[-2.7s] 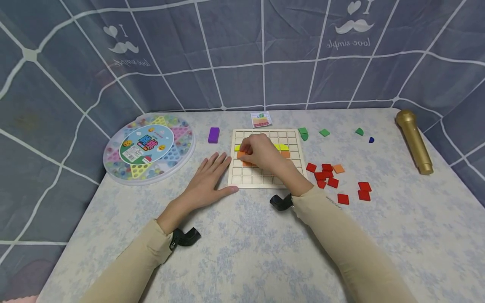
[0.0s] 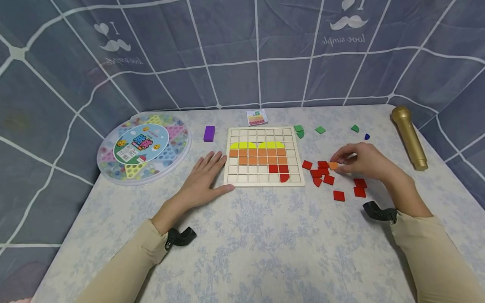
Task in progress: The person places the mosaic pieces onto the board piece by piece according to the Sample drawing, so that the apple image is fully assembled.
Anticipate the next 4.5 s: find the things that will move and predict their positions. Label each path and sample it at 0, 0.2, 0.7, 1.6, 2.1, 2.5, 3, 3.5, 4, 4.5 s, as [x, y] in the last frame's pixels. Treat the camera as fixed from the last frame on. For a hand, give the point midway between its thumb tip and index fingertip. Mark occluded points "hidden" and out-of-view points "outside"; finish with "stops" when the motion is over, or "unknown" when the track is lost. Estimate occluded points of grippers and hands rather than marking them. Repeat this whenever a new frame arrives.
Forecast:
orange square tile: [333, 166] [333, 165] [312, 155] [244, 158] [235, 160] stops
right hand: [332, 166] [332, 165] [310, 157] [240, 161] [230, 162] [242, 158] [283, 158] [304, 159] [306, 167] [306, 164]

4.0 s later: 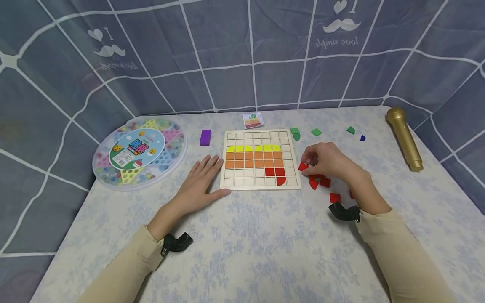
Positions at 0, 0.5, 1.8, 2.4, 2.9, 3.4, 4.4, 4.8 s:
red square tile: [303, 167] [304, 163] [270, 180] stops
red square tile: [318, 167] [318, 167] [318, 167] [318, 167] [316, 164] [286, 165] [260, 180] [260, 181]
right hand: [302, 169] [302, 166] [268, 181] [309, 165] [313, 166] [283, 167] [257, 184] [272, 171]

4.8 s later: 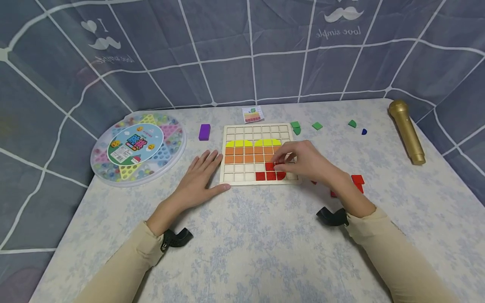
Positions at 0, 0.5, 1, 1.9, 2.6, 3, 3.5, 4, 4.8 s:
red square tile: [313, 170] [313, 170] [313, 170] [302, 161] [263, 167] [260, 168] stops
red square tile: [321, 168] [321, 168] [321, 168] [321, 168] [321, 168] [321, 168] [321, 168] [321, 168] [311, 164]
right hand: [272, 166] [307, 161] [309, 170] [299, 162] [258, 170] [255, 170] [286, 165] [322, 168] [310, 166]

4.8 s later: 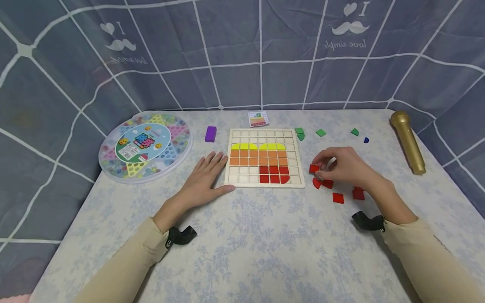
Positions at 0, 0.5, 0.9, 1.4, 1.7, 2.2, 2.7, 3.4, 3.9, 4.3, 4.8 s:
red square tile: [314, 168] [271, 173] [256, 178] stops
red square tile: [328, 183] [328, 183] [328, 183] [328, 183] [328, 182] [328, 181] [329, 178] [283, 169] [258, 169] [253, 169] [252, 170]
right hand: [313, 171] [270, 175] [253, 180] [263, 178] [288, 175] [320, 181] [324, 179] [278, 172] [253, 171] stops

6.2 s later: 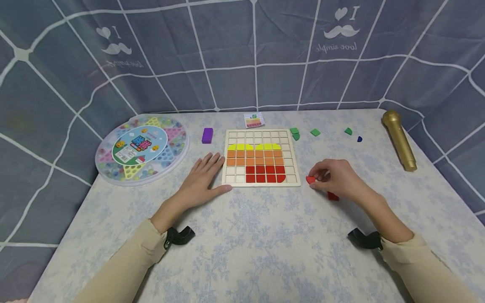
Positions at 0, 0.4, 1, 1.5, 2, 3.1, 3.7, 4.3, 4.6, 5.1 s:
red quarter-circle tile: [311, 179] [308, 179] [275, 176] [236, 176] [231, 178] stops
right hand: [308, 182] [305, 182] [270, 174] [234, 173] [227, 175] [246, 173] [297, 176] [328, 196] [326, 195] [317, 199]

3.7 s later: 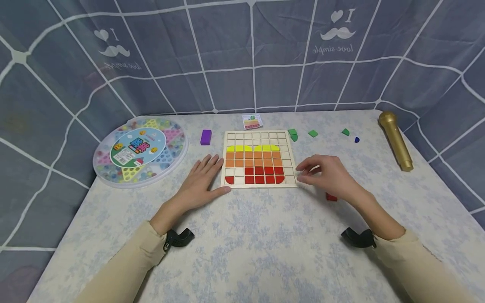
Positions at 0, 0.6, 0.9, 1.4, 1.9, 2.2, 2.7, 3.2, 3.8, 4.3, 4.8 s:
red square tile: [331, 197] [331, 194] [327, 192] [324, 194] [318, 193] [294, 184] [249, 178] [239, 179] stops
right hand: [296, 176] [327, 196] [324, 195] [315, 198] [316, 196] [292, 187] [247, 180] [237, 181] [269, 176] [323, 173] [351, 182]

